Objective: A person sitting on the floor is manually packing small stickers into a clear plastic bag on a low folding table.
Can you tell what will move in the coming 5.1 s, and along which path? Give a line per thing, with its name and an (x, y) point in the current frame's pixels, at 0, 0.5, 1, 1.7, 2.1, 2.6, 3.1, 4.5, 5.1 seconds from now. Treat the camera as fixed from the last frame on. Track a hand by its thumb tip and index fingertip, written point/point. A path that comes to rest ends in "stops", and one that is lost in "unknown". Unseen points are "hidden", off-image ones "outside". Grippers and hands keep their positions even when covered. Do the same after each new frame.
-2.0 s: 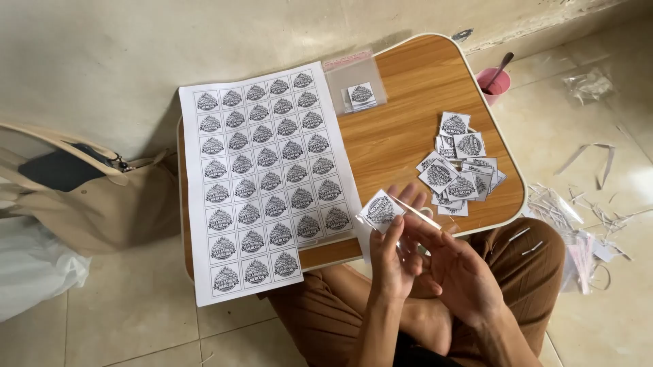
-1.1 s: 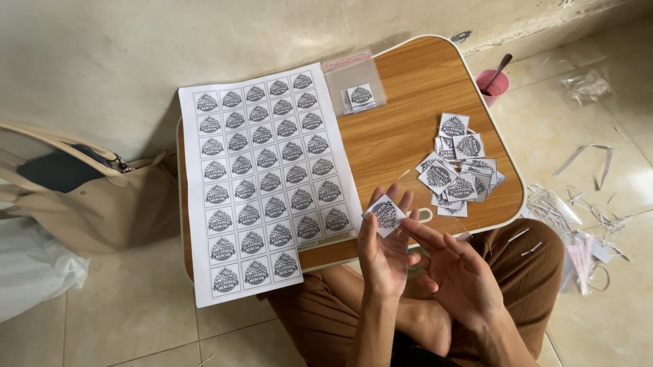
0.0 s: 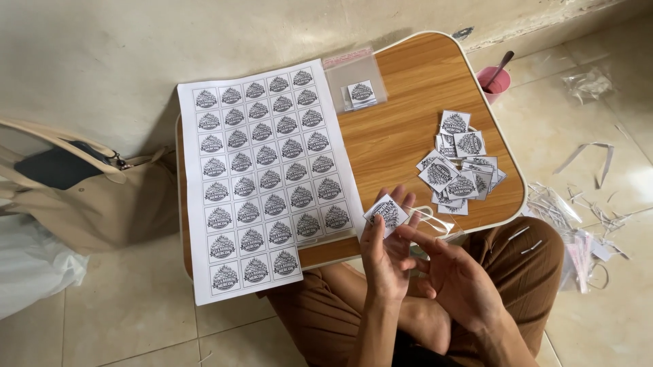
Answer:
clear plastic bag with pink seal strip: (410, 224) (414, 218) (413, 214) (401, 216) (384, 213) (434, 204) (429, 191) (385, 217) (382, 217)
square white logo sticker: (386, 215) (386, 215) (392, 213) (373, 212) (355, 207) (401, 218) (406, 221) (408, 235) (412, 225)
left hand: (379, 218)/(384, 189) (373, 218)/(380, 192) (388, 219)/(398, 195) (364, 217)/(365, 191) (340, 217)/(343, 189) (388, 217)/(383, 196) (383, 221)/(386, 211) (357, 222)/(363, 196) (362, 219)/(361, 208)
right hand: (439, 242)/(399, 231) (440, 248)/(402, 229) (440, 243)/(402, 224) (438, 248)/(411, 228) (436, 242)/(425, 220) (458, 227)/(452, 217) (426, 241)/(423, 226) (427, 243)/(429, 232) (429, 227)/(433, 220)

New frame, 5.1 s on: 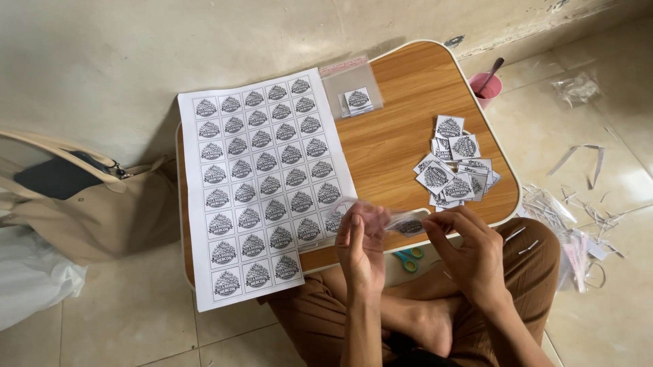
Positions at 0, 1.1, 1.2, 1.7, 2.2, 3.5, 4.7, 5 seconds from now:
clear plastic bag with pink seal strip: (380, 217) (346, 86) stops
square white logo sticker: (409, 224) (359, 85) (358, 81) (360, 88) (355, 95) stops
left hand: (361, 220)/(359, 209) (345, 223)/(340, 206) (343, 223)/(339, 206) (342, 223)/(340, 206) (345, 212)/(342, 193) (333, 117)/(330, 113) (327, 115)/(326, 108) (346, 113)/(346, 111)
right hand: (425, 226)/(429, 219) (373, 90)/(375, 93) (372, 87)/(373, 89) (371, 92)/(367, 97) (374, 94)/(369, 106) (387, 100)/(381, 93) (392, 88)/(384, 99) (387, 86)/(379, 91)

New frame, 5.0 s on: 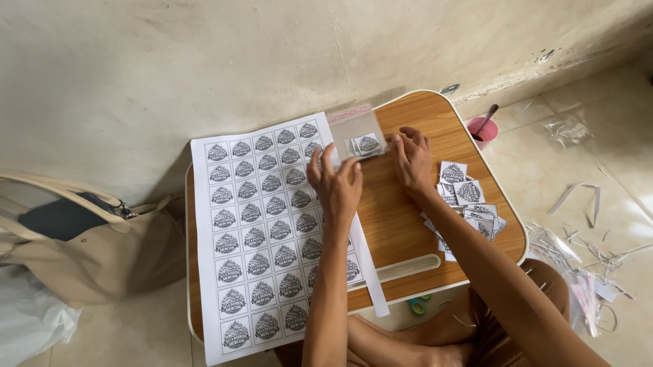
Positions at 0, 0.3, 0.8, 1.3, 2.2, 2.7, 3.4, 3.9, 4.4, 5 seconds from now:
right hand: (394, 137)/(387, 140) (392, 151)/(383, 141) (379, 154)/(376, 145) (387, 153)/(380, 144) (368, 156)/(377, 142) (396, 145)/(392, 137) (432, 144)/(423, 125) (572, 268)/(604, 256) (585, 304)/(571, 305) (609, 292)/(616, 299)

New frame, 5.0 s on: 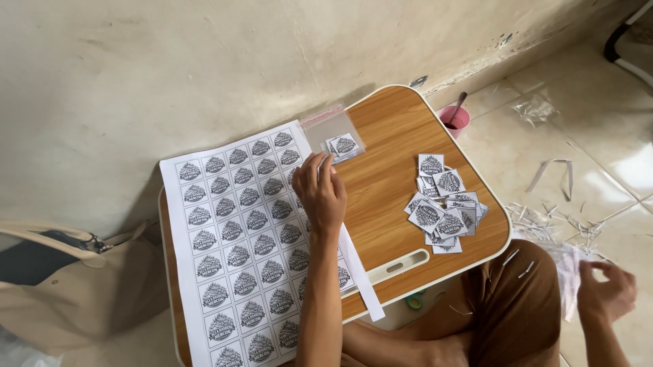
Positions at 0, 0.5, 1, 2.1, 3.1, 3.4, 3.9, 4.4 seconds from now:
clear plastic bag with pink seal strip: (564, 263) (534, 204) (403, 191) (408, 184) (406, 221) (396, 223) (432, 227) (439, 232)
left hand: (331, 168)/(333, 156) (365, 174)/(360, 162) (379, 184)/(393, 169) (388, 186)/(383, 180) (411, 242)/(409, 243) (422, 245)/(421, 244) (417, 242)/(423, 250) (424, 243)/(432, 256)
right hand: (583, 264)/(590, 270) (541, 187)/(560, 168) (422, 176)/(429, 172) (417, 198)/(414, 191) (433, 261)/(428, 238) (440, 257)/(434, 233) (437, 245)/(450, 237) (459, 239)/(479, 243)

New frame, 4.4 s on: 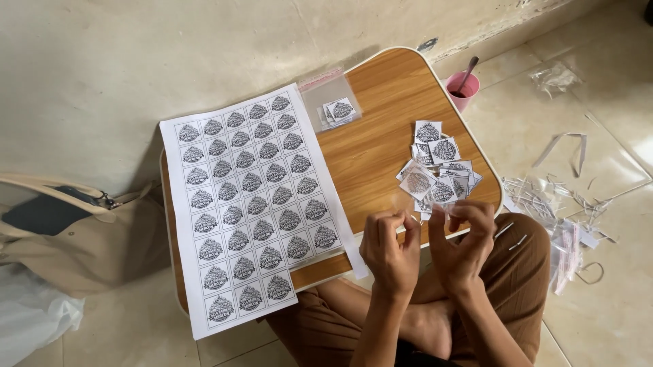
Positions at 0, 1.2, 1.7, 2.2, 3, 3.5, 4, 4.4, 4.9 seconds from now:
clear plastic bag with pink seal strip: (417, 197) (404, 188) (427, 193) (397, 211) (404, 204) (429, 201) (406, 211) (417, 218) (411, 219)
left hand: (401, 207)/(406, 219) (415, 211)/(414, 209) (391, 210)/(336, 189) (385, 209)/(380, 185) (408, 215)/(416, 187) (432, 223)/(433, 203) (393, 224)/(389, 176) (408, 225)/(403, 183) (391, 220)/(383, 185)
right hand: (439, 205)/(456, 208) (440, 218)/(425, 190) (454, 209)/(443, 192) (430, 241)/(411, 198) (440, 231)/(406, 197) (432, 230)/(421, 181) (439, 227)/(412, 186) (433, 226)/(408, 188) (431, 226)/(398, 201)

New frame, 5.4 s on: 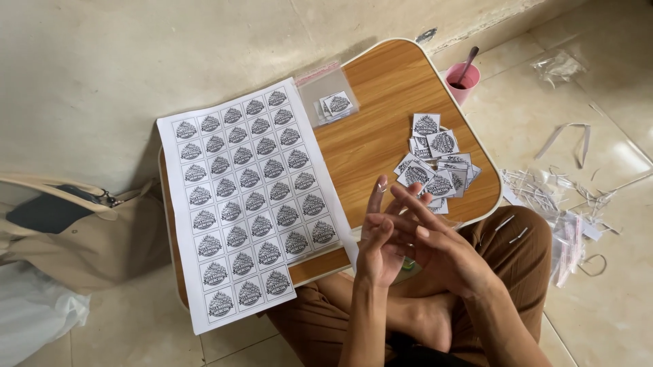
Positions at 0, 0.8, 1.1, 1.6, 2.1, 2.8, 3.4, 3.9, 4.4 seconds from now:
clear plastic bag with pink seal strip: (406, 214) (350, 217) (349, 219) (352, 217) (376, 218) (367, 210) (372, 208) (379, 210) (393, 218)
square white logo sticker: (439, 185) (436, 187) (436, 185) (427, 211) (398, 234) (383, 221) (378, 224) (370, 216) (372, 210)
left hand: (390, 220)/(381, 175) (320, 212)/(316, 184) (320, 212)/(316, 186) (324, 208)/(321, 181) (357, 206)/(350, 181) (335, 207)/(332, 177) (342, 208)/(340, 172) (357, 209)/(351, 174) (375, 217)/(370, 176)
right hand: (421, 233)/(393, 191) (421, 185)/(433, 170) (419, 180)/(431, 173) (438, 201)/(442, 195) (404, 216)/(407, 200) (408, 243)/(410, 241) (414, 238)/(404, 233) (406, 250)/(387, 230) (410, 249)/(391, 222)

